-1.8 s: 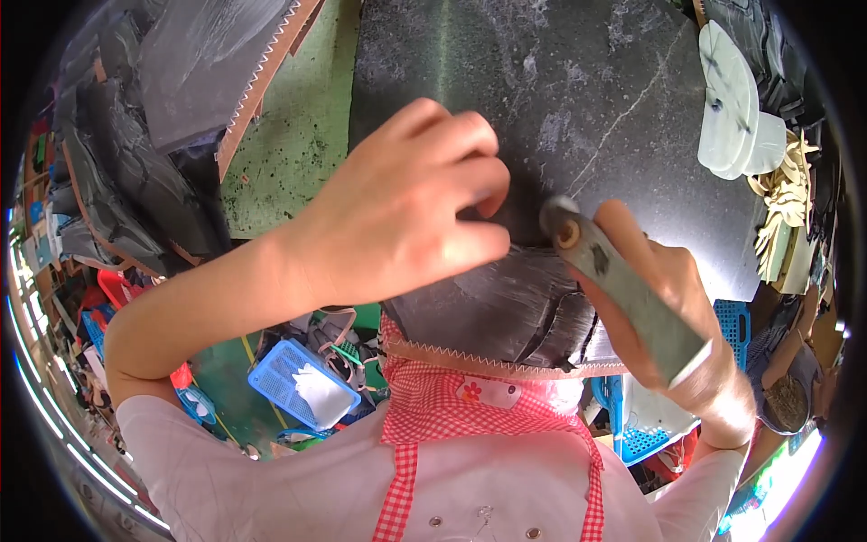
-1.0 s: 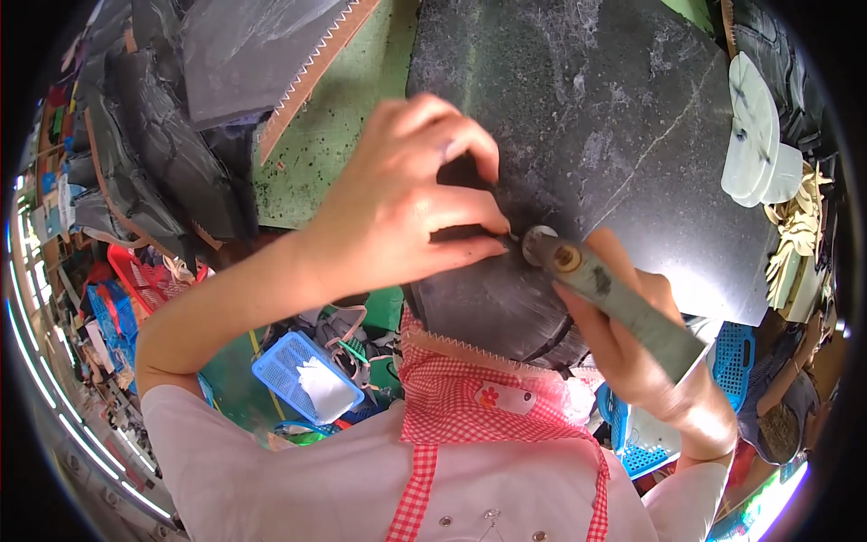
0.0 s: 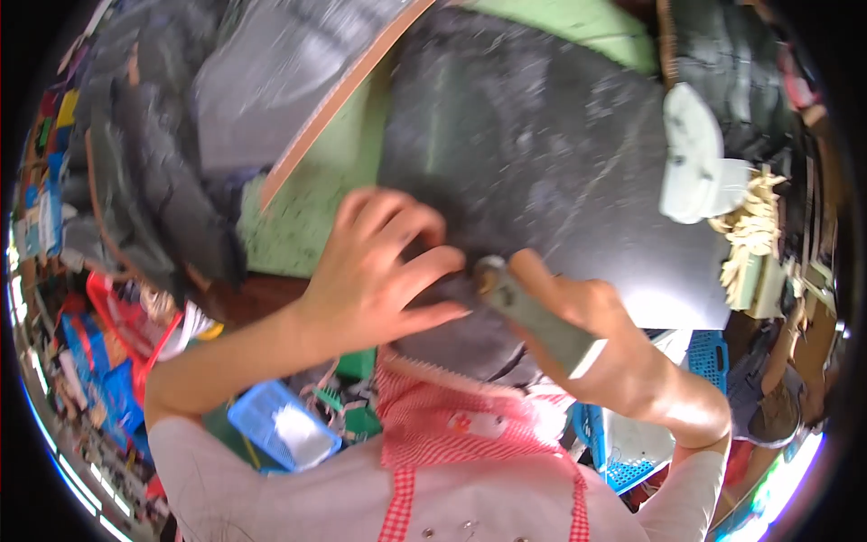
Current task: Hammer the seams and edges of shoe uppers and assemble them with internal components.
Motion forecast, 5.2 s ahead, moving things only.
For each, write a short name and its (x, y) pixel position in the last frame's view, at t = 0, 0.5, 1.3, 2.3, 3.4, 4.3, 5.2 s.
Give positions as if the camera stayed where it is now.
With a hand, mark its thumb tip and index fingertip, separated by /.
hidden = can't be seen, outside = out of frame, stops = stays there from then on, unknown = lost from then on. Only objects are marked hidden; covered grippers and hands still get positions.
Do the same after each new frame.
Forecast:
metal hammer with wooden handle: (536, 314) (649, 210) (654, 67) hidden hidden hidden hidden
black shoe upper with brown trim: (461, 332) (505, 329) (400, 51) outside outside stops
white heel stiffener: hidden hidden hidden hidden (694, 165) (704, 177) (712, 109)
stack of white heel stiffeners: (698, 160) (698, 160) (698, 160) (698, 160) (691, 171) (703, 182) (715, 112)
left hand: (446, 306)/(447, 269) (437, 304)/(452, 282) (334, 31)/outside unknown
right hand: (527, 327)/(526, 291) (624, 209)/(633, 196) (552, 3)/outside (545, 0)/outside (716, 148)/(717, 152) (726, 160)/(731, 159) (733, 175)/(731, 165)

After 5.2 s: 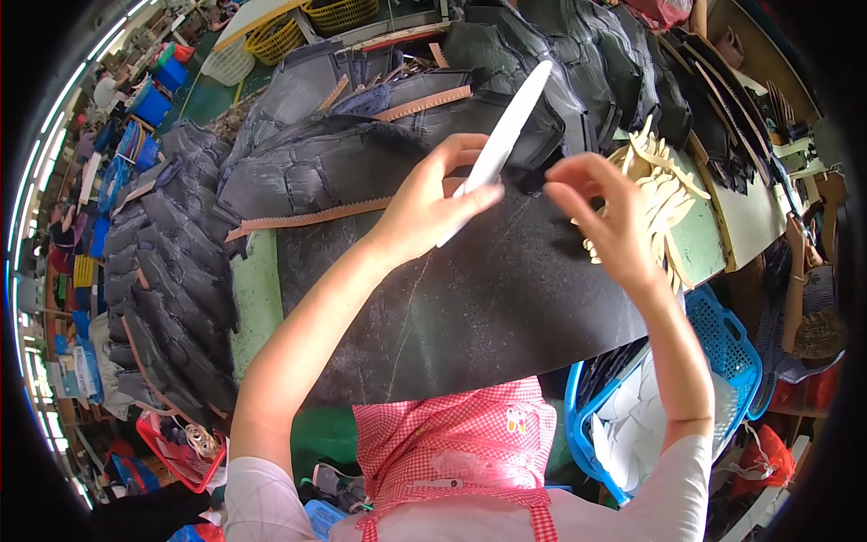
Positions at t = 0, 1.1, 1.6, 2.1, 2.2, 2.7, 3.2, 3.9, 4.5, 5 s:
black shoe upper with brown trim: (322, 176) (322, 176) (322, 176) (322, 176) (322, 176) (322, 176) (336, 188) (372, 294) (431, 340) (455, 337)
white heel stiffener: (496, 149) (484, 235) (524, 259) (699, 250) (671, 209) (381, 124) (364, 137) (500, 262) (476, 275) (482, 269)
white heel stiffener: hidden hidden hidden (487, 235) (470, 255) stops
stack of white heel stiffeners: (496, 152) (498, 228) (518, 246) (528, 218) (514, 237) stops
left hand: (495, 189)/(495, 143) (424, 208)/(445, 214) (507, 237)/(533, 225) (468, 224)/(455, 227) (453, 229)/(420, 225) (294, 207)/(329, 212) (297, 202)/(330, 199) (318, 299)/(312, 267) (375, 333)/(391, 321) (416, 338)/(400, 342)
right hand: (554, 189)/(559, 176) (531, 227)/(558, 197) (503, 251)/(530, 235) (737, 189)/(705, 176) (707, 186)/(680, 186) (358, 77)/(341, 108) (312, 113)/(306, 145) (498, 213)/(486, 211) (487, 298)/(483, 246) (485, 287)/(471, 260)

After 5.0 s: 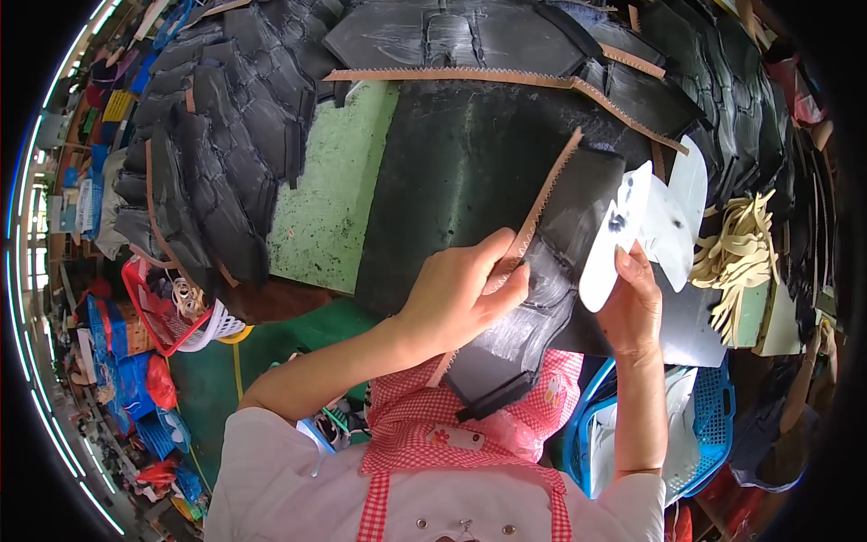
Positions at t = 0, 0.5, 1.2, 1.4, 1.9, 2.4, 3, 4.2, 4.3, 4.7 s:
black shoe upper with brown trim: (542, 285) (555, 288) (571, 272) (567, 274) (519, 343) (540, 347) (522, 319) (492, 317) stops
white heel stiffener: (616, 233) (638, 247) (595, 287) (587, 321) (534, 358) (537, 342) (536, 303) (500, 308) (501, 298) (498, 300)
left hand: (527, 272)/(506, 269) (536, 323)/(533, 305) (534, 315)/(547, 289) (512, 333)/(516, 307) (460, 363)/(468, 344) (497, 357)/(489, 322) (506, 305)/(505, 272) (483, 317)/(480, 284) (490, 300)/(481, 273) (489, 291)/(472, 272)
right hand: (619, 253)/(602, 217) (634, 269)/(621, 233) (575, 312)/(594, 280) (618, 336)/(643, 275) (610, 343)/(637, 306) (562, 335)/(570, 288) (571, 302)/(582, 286) (519, 305)/(528, 286) (519, 287)/(528, 267) (519, 285)/(522, 270)

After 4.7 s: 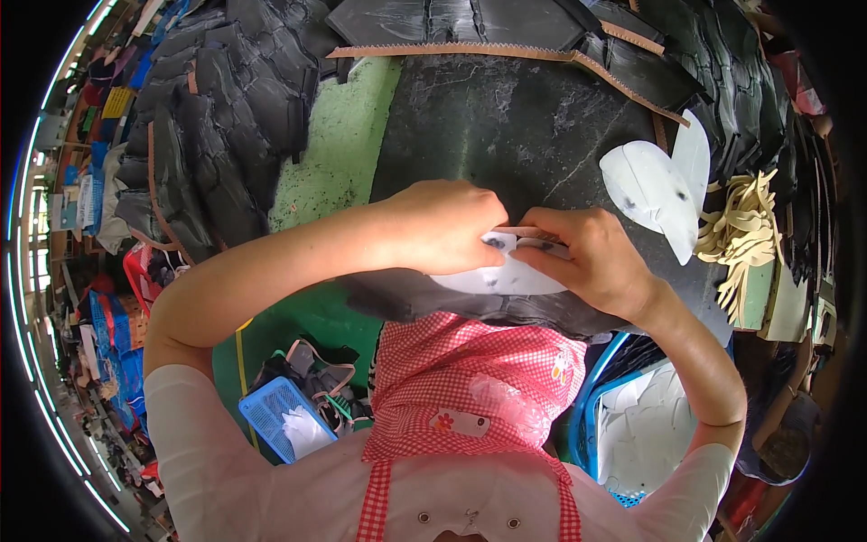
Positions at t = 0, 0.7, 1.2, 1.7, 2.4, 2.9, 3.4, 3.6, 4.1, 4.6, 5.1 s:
black shoe upper with brown trim: (499, 287) (498, 259) (490, 247) (527, 274) (539, 296) (527, 306) (536, 315) (539, 316) (522, 317) (513, 320) (510, 239)
white heel stiffener: (504, 267) (492, 228) (492, 273) (541, 292) (548, 327) (548, 327) (548, 327) (548, 327) (548, 327) (536, 306) (522, 282)
beige foam strip: hidden hidden hidden hidden (608, 283) (523, 263) (544, 269) (550, 267) (542, 273) (532, 252) (520, 227)
left hand: (495, 258)/(477, 240) (477, 222)/(466, 224) (467, 374)/(475, 367) (534, 273)/(573, 201) (453, 313)/(491, 297) (472, 329)/(496, 317) (454, 325)/(501, 271) (483, 344)/(526, 279) (529, 340)/(559, 304) (541, 291)/(523, 270) (487, 310)/(492, 293)
right hand: (525, 251)/(528, 237) (646, 207)/(667, 187) (541, 248)/(527, 187) (767, 208)/(769, 199) (627, 279)/(621, 271) (519, 261)/(525, 255) (586, 280)/(593, 266) (587, 275)/(596, 256) (632, 282)/(644, 278) (600, 303)/(598, 264) (566, 322)/(555, 294)

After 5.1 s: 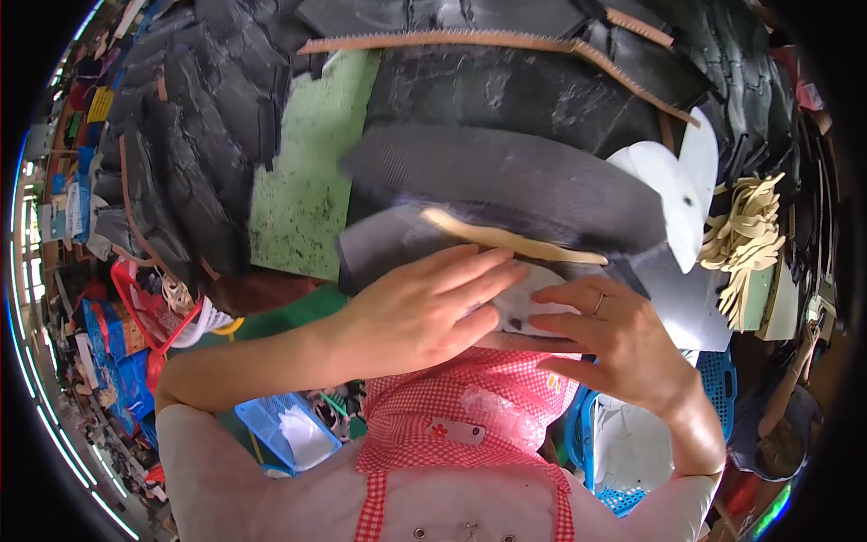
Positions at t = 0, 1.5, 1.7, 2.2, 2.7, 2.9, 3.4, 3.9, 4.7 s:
black shoe upper with brown trim: (501, 251) (460, 269) (493, 287) (491, 271) (502, 287) (496, 317) (479, 373) stops
black shoe upper with brown trim: (433, 16) (433, 16) (433, 16) (433, 16) (433, 16) (433, 16) (433, 16) (433, 16) outside
white heel stiffener: (515, 298) hidden hidden (548, 326) hidden hidden hidden hidden hidden
white heel stiffener: (657, 190) (657, 190) (657, 190) (657, 190) (657, 190) (657, 190) (644, 191) (648, 216) (755, 297)
left hand: (477, 330)/(483, 312) (378, 184)/(413, 204) (436, 281)/(477, 235) (553, 301)/(585, 251) (506, 350)/(569, 302) (499, 373)/(555, 350) (581, 312)/(615, 281) (587, 273)/(617, 210) (499, 0)/outside
right hand: (562, 343)/(550, 315) (498, 319)/(459, 260) (493, 328)/(463, 276) (611, 308)/(617, 272) (632, 299)/(618, 282) (592, 323)/(597, 309) (649, 190)/(660, 138) (663, 196)/(661, 184) (775, 229)/(759, 205)

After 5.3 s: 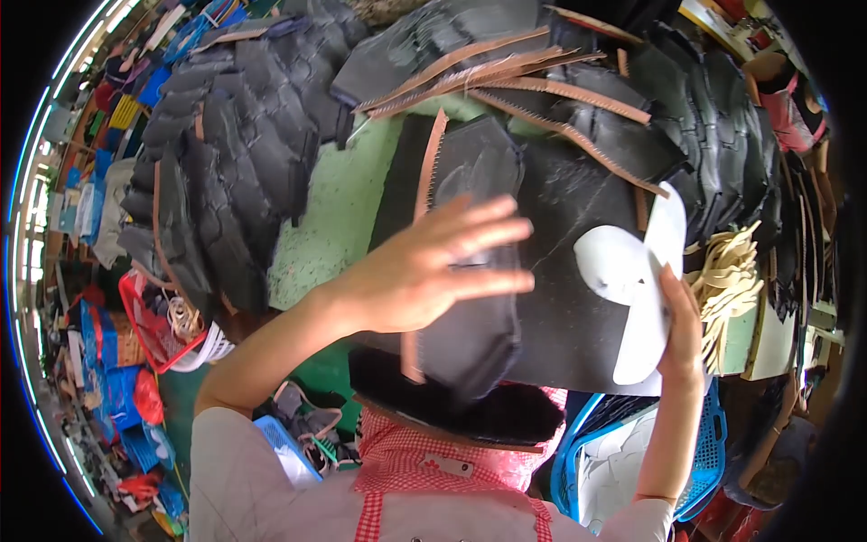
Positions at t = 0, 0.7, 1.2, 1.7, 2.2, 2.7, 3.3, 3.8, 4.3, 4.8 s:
black shoe upper with brown trim: (467, 257) (520, 268) (531, 300) (498, 386) (503, 393) (494, 351) (505, 346) (489, 341) (473, 331) (476, 349)
white heel stiffener: (645, 312) (533, 276) (538, 321) (492, 386) (502, 387) (506, 337) (517, 339) (506, 334) (488, 319) (489, 343)
left hand: (457, 281)/(503, 272) (477, 269)/(489, 275) (473, 353)/(476, 329) (434, 394)/(468, 374) (473, 397)/(479, 370) (478, 344)/(462, 311) (493, 329)/(484, 302) (455, 339)/(463, 313) (440, 328)/(446, 300) (421, 350)/(450, 319)
right hand: (666, 271)/(644, 263) (535, 310)/(552, 265) (588, 323)/(613, 291) (550, 338)/(578, 322) (524, 383)/(531, 364) (552, 334)/(567, 318) (549, 334)/(546, 297) (501, 328)/(515, 307) (484, 345)/(514, 313) (497, 337)/(514, 318)

